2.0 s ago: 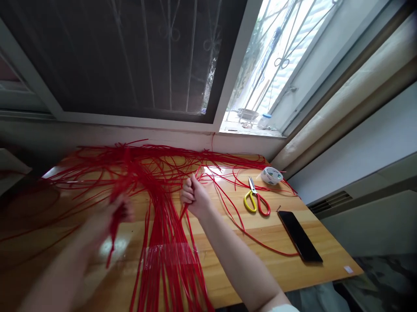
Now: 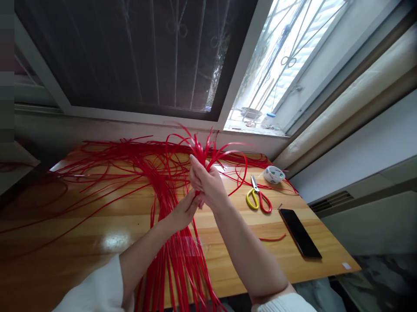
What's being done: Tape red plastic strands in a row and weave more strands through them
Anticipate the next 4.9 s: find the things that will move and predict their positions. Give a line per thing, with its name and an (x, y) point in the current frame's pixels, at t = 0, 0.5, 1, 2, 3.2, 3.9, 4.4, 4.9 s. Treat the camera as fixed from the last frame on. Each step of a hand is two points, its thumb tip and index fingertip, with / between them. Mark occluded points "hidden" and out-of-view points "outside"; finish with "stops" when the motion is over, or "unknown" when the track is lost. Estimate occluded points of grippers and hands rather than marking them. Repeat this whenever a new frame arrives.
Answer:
bundle of red plastic strands: (203, 163) (222, 179) (200, 182) (215, 185) (222, 197) (216, 187) stops
right hand: (192, 158)/(200, 177) (209, 180)/(207, 187) (216, 209)/(216, 207) (202, 192)/(207, 190) (209, 196)/(205, 190) (209, 184)/(208, 184) (210, 182)/(206, 179) (207, 208)/(208, 216)

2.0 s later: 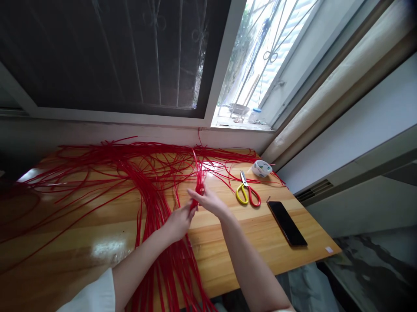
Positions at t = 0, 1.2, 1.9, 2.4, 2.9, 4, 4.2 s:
bundle of red plastic strands: (199, 185) (209, 196) (205, 186) (200, 185) stops
single red plastic strand: hidden hidden hidden hidden (207, 211) (207, 221) (209, 222)
left hand: (198, 209)/(199, 211) (192, 204)/(195, 195) (141, 187)/(141, 179) (162, 196)/(166, 190) (183, 207)/(178, 208) (181, 210)/(182, 208) (182, 213)/(182, 214)
right hand: (188, 192)/(194, 190) (198, 195)/(194, 189) (199, 183)/(198, 182) (198, 181)/(194, 178) (196, 208)/(198, 215) (193, 224)/(190, 220) (194, 229)/(189, 226)

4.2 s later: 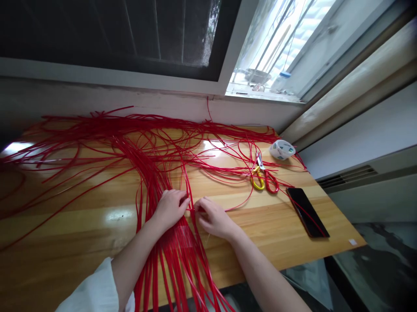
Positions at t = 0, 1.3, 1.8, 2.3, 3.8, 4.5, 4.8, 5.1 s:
left hand: (189, 198)/(188, 199) (194, 226)/(192, 201) (193, 224)/(193, 207) (191, 222)/(193, 209) (194, 268)/(207, 237) (186, 195)/(180, 196) (186, 190)/(183, 195) (186, 191)/(181, 196)

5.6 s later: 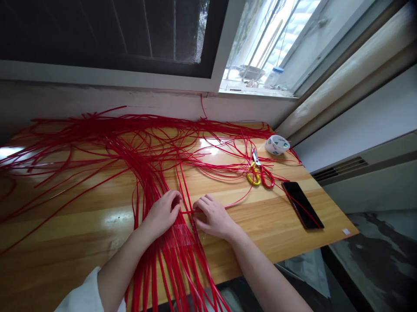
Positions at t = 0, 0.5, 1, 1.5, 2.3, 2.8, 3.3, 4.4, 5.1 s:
single red plastic strand: (223, 208) (223, 209) (223, 209) (221, 206) (216, 214) (221, 222) (222, 227) stops
left hand: (180, 204)/(183, 202) (182, 206)/(185, 203) (182, 208)/(182, 210) (167, 216)/(164, 220) (175, 196)/(176, 195) (168, 193)/(167, 192) (173, 193)/(167, 188) (170, 184)/(165, 178) (177, 193)/(176, 196)
right hand: (195, 218)/(195, 213) (196, 207)/(195, 211) (197, 206)/(198, 210) (193, 211)/(189, 208) (182, 211)/(181, 210) (181, 204)/(182, 205) (178, 204)/(177, 202) (179, 201)/(178, 200) (185, 211)/(180, 208)

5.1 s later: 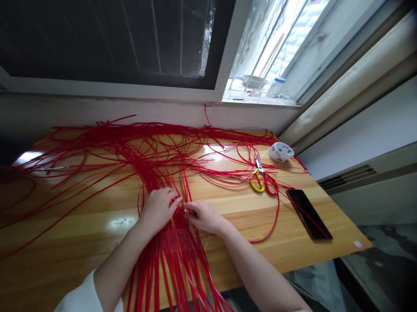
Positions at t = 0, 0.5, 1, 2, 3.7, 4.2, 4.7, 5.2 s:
single red plastic strand: (227, 234) (225, 223) (224, 217) (224, 222) stops
strip of clear tape: (175, 241) (175, 241) (175, 241) (175, 241) (166, 242) stops
left hand: (181, 197)/(180, 201) (171, 210)/(172, 211) (185, 245)/(195, 237) (180, 253)/(197, 239) (135, 239)/(125, 241) (119, 248)/(115, 253) (117, 247)/(114, 254) (163, 245)/(165, 243)
right hand: (189, 215)/(184, 212) (181, 205)/(184, 202) (182, 209)/(185, 209) (216, 230)/(218, 238) (210, 235)/(210, 241) (207, 230)/(208, 239) (208, 231)/(209, 240) (209, 234)/(210, 239)

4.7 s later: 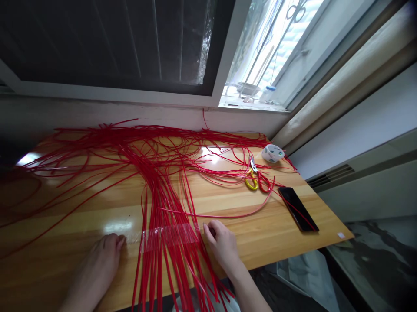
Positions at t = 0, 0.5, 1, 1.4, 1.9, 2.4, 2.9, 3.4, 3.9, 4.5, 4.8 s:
left hand: (122, 241)/(119, 249) (167, 236)/(168, 236) (186, 244)/(196, 227) (186, 243)/(197, 226) (186, 242)/(197, 226) (185, 242)/(197, 225) (186, 242)/(197, 225) (187, 245)/(198, 226) (187, 245)/(200, 230) (184, 251)/(200, 232) (183, 249)/(203, 229)

